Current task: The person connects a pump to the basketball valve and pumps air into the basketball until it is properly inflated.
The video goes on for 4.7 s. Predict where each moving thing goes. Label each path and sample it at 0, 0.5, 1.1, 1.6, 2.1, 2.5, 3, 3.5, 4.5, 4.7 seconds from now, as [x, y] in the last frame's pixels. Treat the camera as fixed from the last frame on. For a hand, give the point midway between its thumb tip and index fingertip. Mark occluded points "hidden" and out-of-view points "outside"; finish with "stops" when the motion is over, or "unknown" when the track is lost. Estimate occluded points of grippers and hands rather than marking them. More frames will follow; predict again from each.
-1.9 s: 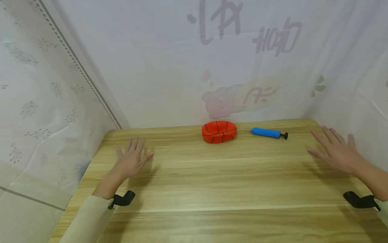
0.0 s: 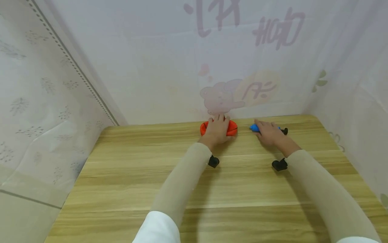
small orange basketball: [219, 128] [220, 130] [216, 129] [207, 129] [207, 130] [206, 132] [206, 135] stops
blue hand pump: [267, 129] [266, 130] [270, 128] [269, 133] [268, 133] [264, 136] [261, 139] [258, 141] [254, 142] [253, 143]
left hand: [227, 128] [227, 131] [222, 130] [212, 128] [213, 132] [213, 135] [214, 139] stops
right hand: [251, 126] [252, 129] [256, 127] [252, 133] [249, 134] [243, 136] [241, 140] [238, 142] [234, 144] [233, 145]

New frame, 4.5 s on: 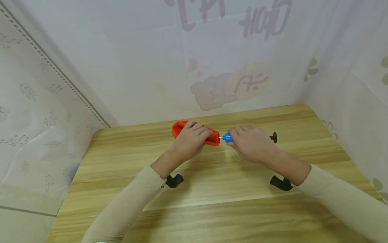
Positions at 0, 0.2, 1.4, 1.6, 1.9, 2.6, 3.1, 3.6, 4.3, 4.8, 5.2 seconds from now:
small orange basketball: [196, 134] [196, 134] [198, 138] [198, 136] [195, 133] [194, 133] [191, 132] [179, 129] [173, 133] [178, 137] [178, 137]
blue hand pump: [246, 138] [245, 138] [242, 142] [242, 140] [243, 137] [242, 137] [238, 138] [224, 133] [208, 151] [209, 157] [208, 158]
left hand: [204, 137] [204, 137] [209, 142] [207, 138] [206, 133] [207, 133] [205, 135] [191, 130] [181, 138] [187, 144] [199, 152]
right hand: [226, 140] [225, 141] [224, 145] [223, 144] [223, 138] [221, 137] [220, 138] [233, 136] [221, 170] [219, 176] [218, 177]

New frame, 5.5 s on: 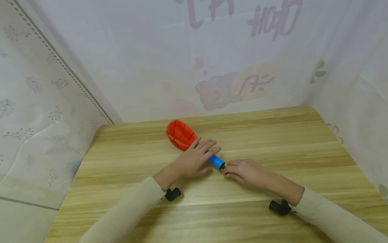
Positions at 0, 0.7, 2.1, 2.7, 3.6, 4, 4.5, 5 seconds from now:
left hand: [212, 159] [217, 160] [219, 166] [218, 164] [220, 161] stops
right hand: [220, 177] [221, 177] [229, 179] [246, 189] [243, 180] [231, 170] [225, 167] [237, 176]

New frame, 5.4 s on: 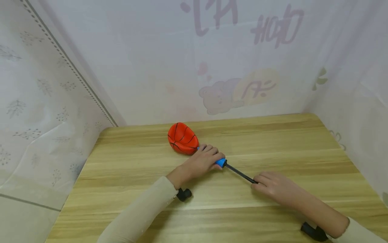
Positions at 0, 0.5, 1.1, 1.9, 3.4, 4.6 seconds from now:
right hand: [251, 188] [246, 184] [228, 171] [243, 180] [225, 168] [245, 180]

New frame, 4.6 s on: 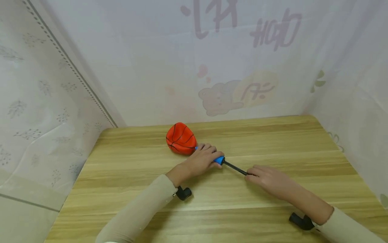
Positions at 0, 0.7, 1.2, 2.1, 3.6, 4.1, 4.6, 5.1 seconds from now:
right hand: [245, 181] [224, 169] [228, 173] [247, 186] [229, 175] [245, 186] [237, 178] [223, 170]

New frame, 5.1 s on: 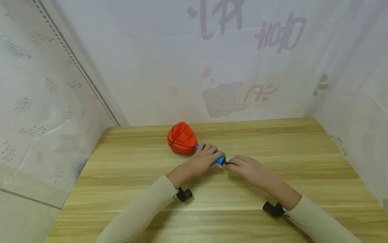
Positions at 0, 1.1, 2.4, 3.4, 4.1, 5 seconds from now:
right hand: [225, 170] [248, 186] [222, 169] [248, 184] [228, 170] [236, 174]

